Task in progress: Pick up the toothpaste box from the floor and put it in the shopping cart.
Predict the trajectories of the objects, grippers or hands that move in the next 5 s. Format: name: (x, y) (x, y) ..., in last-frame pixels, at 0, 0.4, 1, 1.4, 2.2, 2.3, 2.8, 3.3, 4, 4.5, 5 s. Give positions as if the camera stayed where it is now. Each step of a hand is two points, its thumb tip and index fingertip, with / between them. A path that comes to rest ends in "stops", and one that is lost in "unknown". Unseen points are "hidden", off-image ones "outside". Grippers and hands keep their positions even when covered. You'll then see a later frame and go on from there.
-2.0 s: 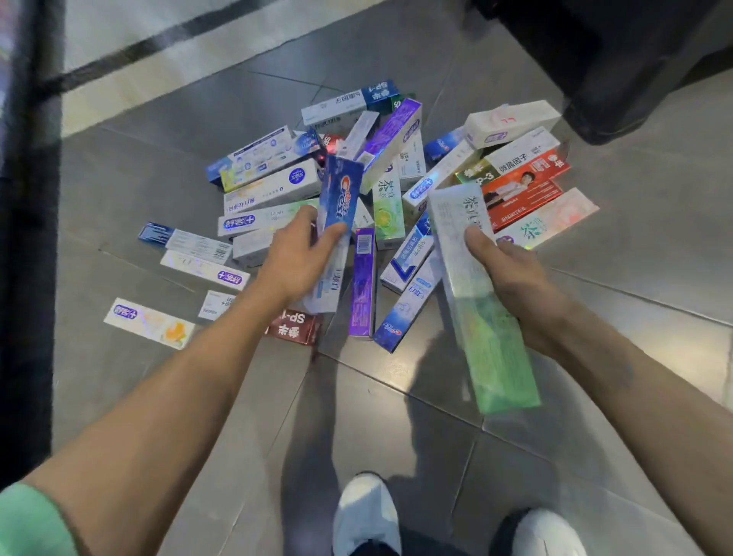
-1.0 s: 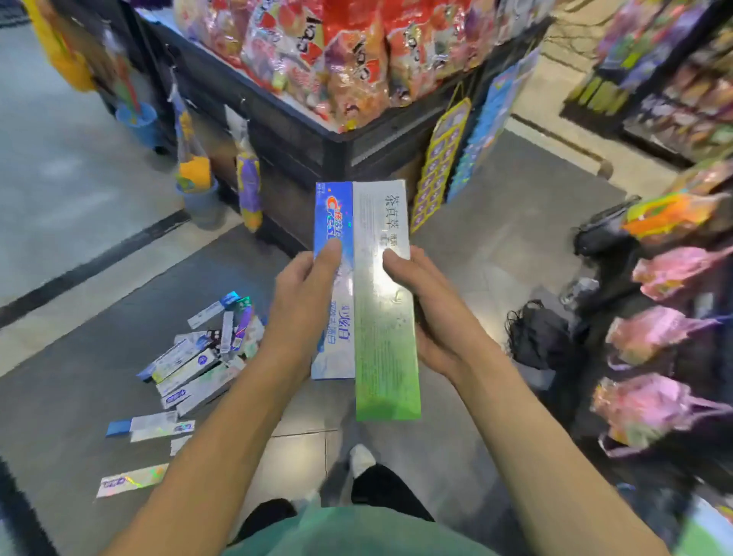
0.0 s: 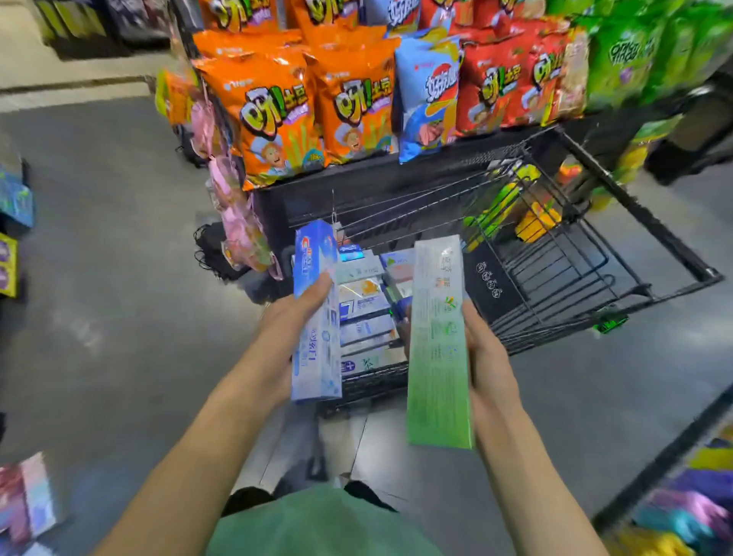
blue Crest toothpaste box: (317, 311) (307, 257) (275, 285) (320, 325) (352, 312) (358, 303) (380, 326) (393, 332) (399, 329) (385, 331) (379, 333)
green and white tea toothpaste box: (439, 342) (415, 309) (361, 346) (363, 363) (370, 364) stops
left hand: (331, 282)/(349, 290) (327, 256)/(331, 259) (286, 282)/(284, 290) (321, 321)/(313, 332) (352, 322)/(333, 323) (356, 325)/(337, 321) (380, 341)/(371, 318) (374, 323)/(357, 322) (340, 334)/(326, 307) (339, 333)/(327, 306) (329, 328)/(314, 312)
right hand: (447, 300)/(412, 302) (404, 287)/(404, 267) (370, 355)/(354, 325) (379, 365)/(361, 348) (405, 348)/(413, 349) (400, 348)/(406, 350) (418, 329)/(416, 325) (413, 331)/(411, 329) (432, 321)/(427, 321) (416, 325)/(413, 320) (416, 335)/(414, 324)

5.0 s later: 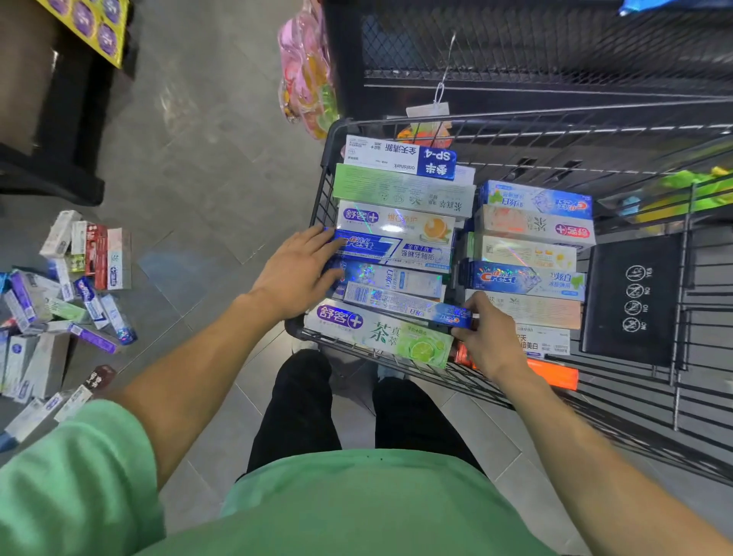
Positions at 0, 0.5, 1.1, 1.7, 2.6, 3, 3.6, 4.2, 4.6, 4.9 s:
blue Crest toothpaste box: (408, 306) (390, 304) (377, 304) (352, 354) hidden hidden hidden hidden hidden hidden
left hand: (342, 269)/(338, 235) (343, 289)/(334, 243) (334, 290)/(319, 240) (86, 310)/(47, 258) outside outside (35, 280)/(30, 280) (80, 290)/(70, 286) (86, 293)/(76, 292) (87, 287)/(79, 286)
right hand: (460, 332)/(466, 316) (430, 309)/(440, 298) (417, 312)/(439, 302) (207, 280)/(227, 242) outside outside (56, 258)/(51, 236) (117, 274)/(95, 254) (126, 276)/(107, 259) (135, 269)/(124, 258)

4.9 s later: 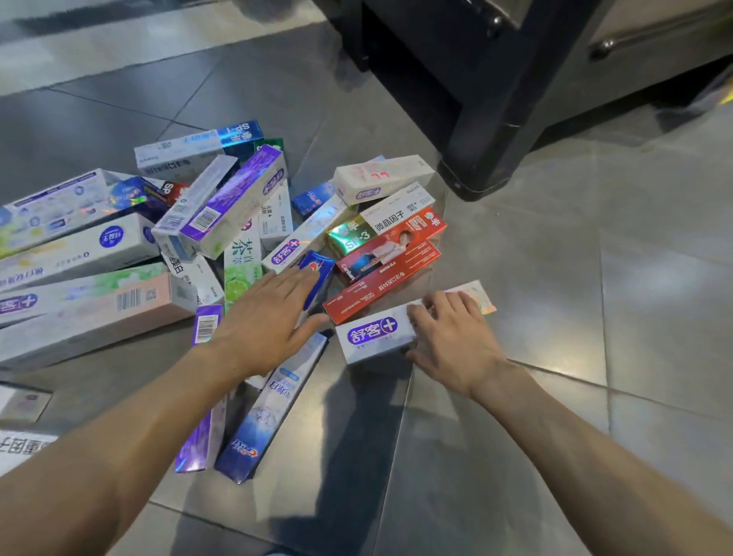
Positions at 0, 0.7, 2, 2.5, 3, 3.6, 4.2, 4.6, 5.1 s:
white and pink tea toothpaste box: (415, 322) (475, 337) hidden hidden hidden hidden hidden hidden hidden
left hand: (333, 311)/(314, 272) (364, 299)/(351, 269) unknown
right hand: (412, 356)/(418, 315) (468, 369)/(502, 350) unknown

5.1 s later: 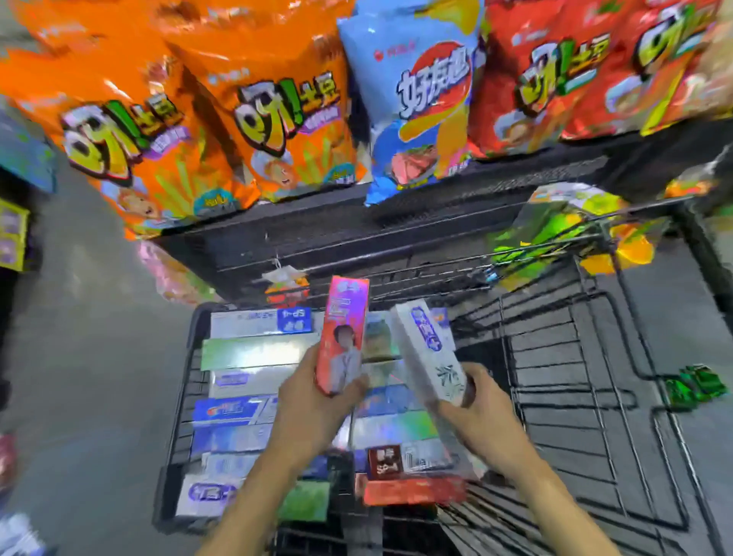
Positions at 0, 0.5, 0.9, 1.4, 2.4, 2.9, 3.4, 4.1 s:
white and pink tea toothpaste box: (438, 378) (400, 327) (406, 317) (397, 314) (397, 314) (397, 314) hidden hidden
red toothpaste box with portrait: (342, 350) (334, 364) (360, 351) (419, 339) (398, 344) hidden hidden hidden
left hand: (366, 383)/(348, 356) (347, 399)/(329, 374) (373, 385)/(353, 355) (413, 360)/(411, 327) (327, 368)/(314, 341) outside outside outside
right hand: (432, 405)/(445, 378) (409, 346)/(407, 314) (425, 327)/(420, 312) (468, 336)/(467, 321) (400, 343)/(402, 327) (48, 538)/(89, 461) outside outside

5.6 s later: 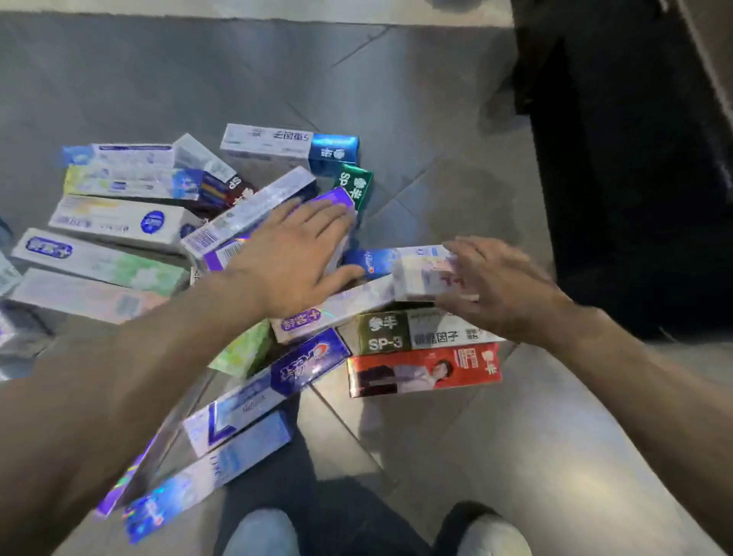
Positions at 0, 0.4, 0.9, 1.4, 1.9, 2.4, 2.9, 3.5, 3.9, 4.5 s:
white and purple toothpaste box with green flower: (281, 235) (288, 231) (296, 211) hidden hidden hidden hidden hidden hidden hidden
white and purple toothpaste box with pink print: (447, 276) (449, 272) (431, 229) hidden hidden hidden hidden hidden hidden hidden
left hand: (361, 266)/(344, 217) (300, 246)/(283, 196) (316, 216)/(290, 207) unknown
right hand: (435, 297)/(447, 242) (435, 290)/(447, 255) (403, 232)/(435, 212) unknown

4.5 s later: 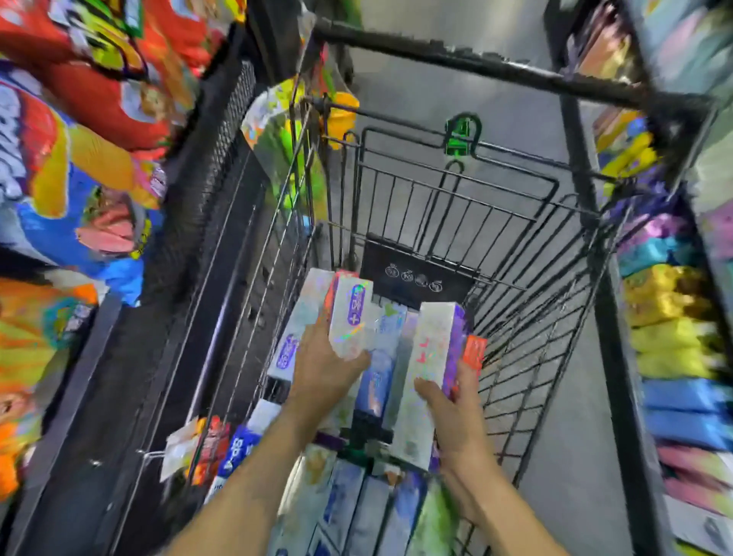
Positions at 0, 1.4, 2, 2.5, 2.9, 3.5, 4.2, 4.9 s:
white and purple toothpaste box with pink print: (427, 384) (386, 351) (378, 352) (378, 357) hidden hidden hidden hidden
left hand: (372, 350)/(342, 306) (370, 341)/(331, 306) (351, 340)/(323, 316) (354, 351)/(331, 324) (452, 445)/(449, 373) unknown
right hand: (415, 382)/(427, 354) (374, 351)/(401, 329) (370, 350)/(395, 336) (381, 348)/(407, 329) (539, 518)/(579, 474) unknown

